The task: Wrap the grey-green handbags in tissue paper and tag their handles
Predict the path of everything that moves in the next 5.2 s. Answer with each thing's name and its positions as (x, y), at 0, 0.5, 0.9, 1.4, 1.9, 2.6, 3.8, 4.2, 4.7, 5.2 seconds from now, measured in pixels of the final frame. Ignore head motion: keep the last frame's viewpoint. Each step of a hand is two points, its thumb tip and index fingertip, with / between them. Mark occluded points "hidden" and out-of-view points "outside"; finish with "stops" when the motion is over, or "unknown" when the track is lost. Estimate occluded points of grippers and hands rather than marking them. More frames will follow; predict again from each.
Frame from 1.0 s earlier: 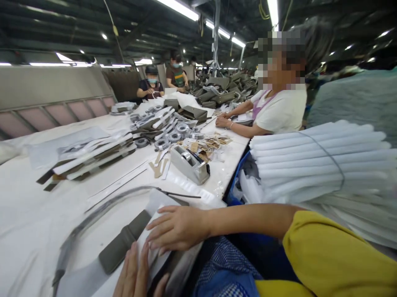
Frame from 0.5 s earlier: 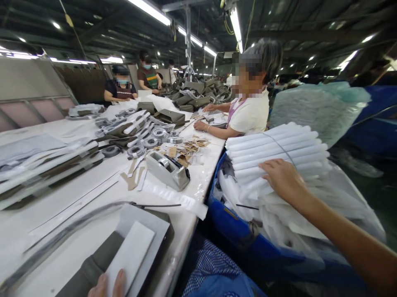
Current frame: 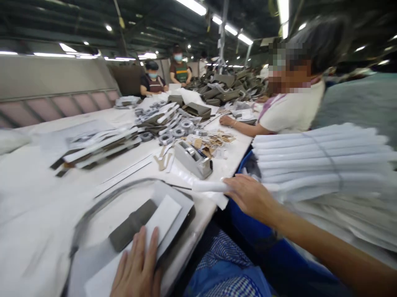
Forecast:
grey-green handbag with tissue and foam pad: (142, 233) (142, 234) (140, 236) (140, 236) (137, 242) (141, 241) (129, 246) (118, 245) (115, 244) (116, 240)
white foam roll: (233, 187) (179, 265) (161, 275) (172, 242) (152, 274) outside outside outside outside outside
translucent white wrapping strip: hidden hidden hidden hidden hidden hidden (202, 194) (208, 190) (202, 217) (184, 242)
right hand: (228, 194)/(223, 186) (175, 285)/(166, 278) (154, 296)/(137, 296) (165, 272)/(156, 296) (185, 217)/(164, 224) (193, 217)/(182, 214) (182, 207)/(177, 205) (201, 189)/(197, 187) (191, 205)/(190, 205) (176, 264)/(160, 230)

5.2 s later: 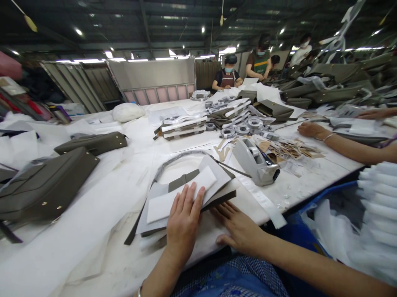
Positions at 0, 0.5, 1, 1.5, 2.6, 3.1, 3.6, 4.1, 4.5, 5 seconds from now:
grey-green handbag with tissue and foam pad: (185, 191) (188, 194) (187, 205) (186, 208) (187, 206) (186, 207) (187, 206) (186, 205) (184, 199) (180, 195)
white foam roll: (154, 239) (155, 237) (154, 250) (150, 258) (151, 257) (152, 256) (151, 256) (151, 255) (150, 240) (151, 232)
translucent white wrapping strip: (228, 227) (230, 245) (230, 244) hidden (204, 179) (195, 166) (198, 163) (200, 160) (212, 168) (206, 190)
left hand: (198, 207)/(203, 188) (201, 208)/(209, 192) (207, 222)/(215, 206) (207, 227)/(214, 210) (206, 226)/(214, 209) (206, 226)/(214, 209) (208, 226)/(214, 209) (207, 225)/(213, 208) (200, 214)/(208, 198) (196, 207)/(204, 192)
right hand: (215, 239)/(208, 205) (217, 220)/(211, 213) (201, 171)/(200, 165) unknown

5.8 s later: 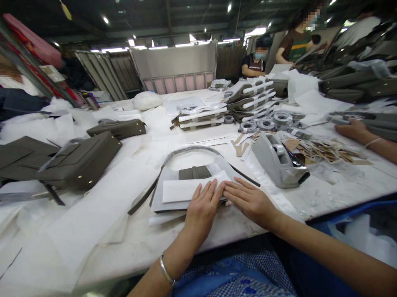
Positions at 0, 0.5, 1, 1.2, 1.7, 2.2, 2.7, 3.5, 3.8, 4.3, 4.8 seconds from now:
translucent white wrapping strip: (222, 183) (234, 198) (234, 197) (232, 197) (233, 196) (237, 219) (240, 230) (226, 187) (224, 182) (224, 194) (228, 198)
left hand: (218, 199)/(223, 182) (219, 200)/(226, 186) (220, 201)/(227, 188) (220, 202)/(228, 188) (219, 202)/(227, 187) (219, 202)/(228, 188) (219, 204)/(229, 189) (218, 202)/(226, 187) (217, 202)/(225, 185) (218, 203)/(226, 188) (227, 209)/(227, 188)
right hand: (232, 199)/(219, 193) (217, 176)/(209, 171) (211, 173)/(212, 176) (224, 179)/(218, 179) (241, 217)/(232, 213) (251, 227)/(242, 229) (250, 222)/(243, 219) (237, 191)/(229, 182) (235, 188)/(226, 188) (238, 204)/(226, 203) (240, 209)/(229, 207)

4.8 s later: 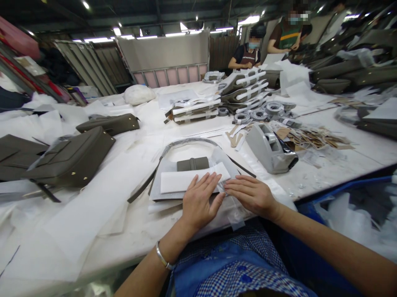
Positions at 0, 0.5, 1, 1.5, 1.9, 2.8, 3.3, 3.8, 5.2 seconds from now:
translucent white wrapping strip: (223, 185) (233, 211) (232, 212) (232, 219) (223, 184) (220, 175) stops
piece of clear tape: hidden hidden hidden hidden hidden hidden hidden (280, 147) (268, 170)
left hand: (223, 195)/(222, 176) (222, 191)/(224, 179) (219, 190)/(224, 178) (217, 190)/(224, 179) (216, 191)/(223, 183) (216, 189)/(220, 180) (213, 189)/(221, 179) (213, 190)/(221, 179) (216, 191)/(221, 181)
right hand: (235, 194)/(225, 193) (248, 217)/(236, 208) (241, 213)/(228, 212) (245, 227)/(229, 227) (232, 184)/(224, 185) (214, 167)/(217, 168) (282, 136)/(281, 140) (289, 120)/(292, 129) (267, 169)/(266, 169)

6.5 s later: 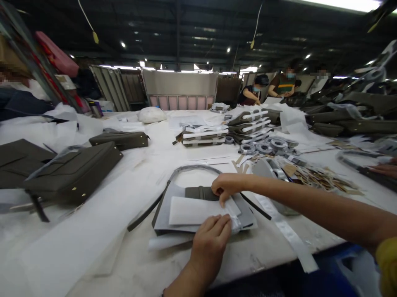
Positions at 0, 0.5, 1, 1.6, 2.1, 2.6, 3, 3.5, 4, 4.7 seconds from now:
grey-green handbag with tissue and foam pad: (202, 207) (204, 207) (202, 207) (208, 194) (204, 190) (204, 189) (202, 188) (202, 188) (201, 186) (214, 189)
white foam roll: (172, 241) (172, 241) (171, 243) (197, 223) (213, 210) (212, 208) (211, 205) (211, 202) (210, 202) (227, 209)
translucent white wrapping strip: (233, 214) (233, 215) (229, 212) (235, 194) (224, 179) (226, 178) (224, 176) (221, 174) (222, 172) (242, 181)
translucent white wrapping strip: (288, 233) (288, 233) (288, 233) (288, 233) (288, 233) (270, 205) (269, 204) (272, 228) (241, 260) (217, 261)
left hand: (229, 230)/(233, 221) (228, 231)/(234, 222) (224, 234)/(229, 227) (197, 222)/(206, 208) (195, 224)/(199, 206) (191, 220)/(198, 204) (190, 220)/(195, 203) (188, 218)/(193, 203) (186, 218)/(191, 201) (197, 221)/(208, 209)
right hand: (219, 206)/(220, 197) (221, 202)/(212, 183) (228, 234)/(218, 212) (235, 230)/(230, 221) (230, 224)/(227, 215) (265, 204)/(260, 203) (264, 200)/(259, 199) (260, 201)/(257, 203) (230, 224)/(227, 203) (221, 238)/(208, 236)

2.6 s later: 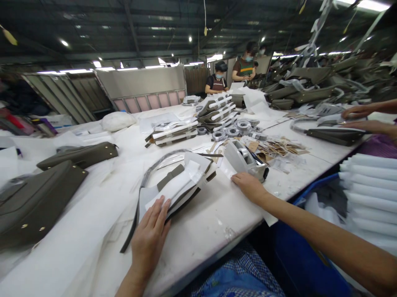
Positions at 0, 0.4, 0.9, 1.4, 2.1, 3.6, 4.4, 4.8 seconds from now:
grey-green handbag with tissue and foam pad: (174, 185) (172, 184) (170, 184) (170, 182) (180, 182) (193, 195) (194, 196) (192, 200)
white foam roll: (185, 200) (183, 198) (182, 195) (180, 195) (194, 197) hidden hidden hidden
translucent white wrapping strip: (194, 168) (191, 167) (187, 166) (187, 164) (203, 168) (215, 187) (217, 186) hidden
translucent white wrapping strip: (239, 181) (238, 180) (240, 201) (213, 237) (188, 247) (159, 210) (170, 218) (179, 213)
left hand: (167, 217)/(168, 200) (165, 217)/(164, 201) (163, 217)/(161, 201) (161, 216)/(159, 200) (169, 217)/(175, 202) (182, 230)/(190, 214) (179, 229)/(181, 212) (179, 229)/(184, 213)
right hand: (236, 182)/(233, 182) (235, 179)/(232, 179) (229, 181)/(229, 183) (205, 209)/(201, 191) (194, 225)/(183, 226) (171, 205)/(162, 210) (180, 206)/(178, 208) (174, 194)/(178, 197)

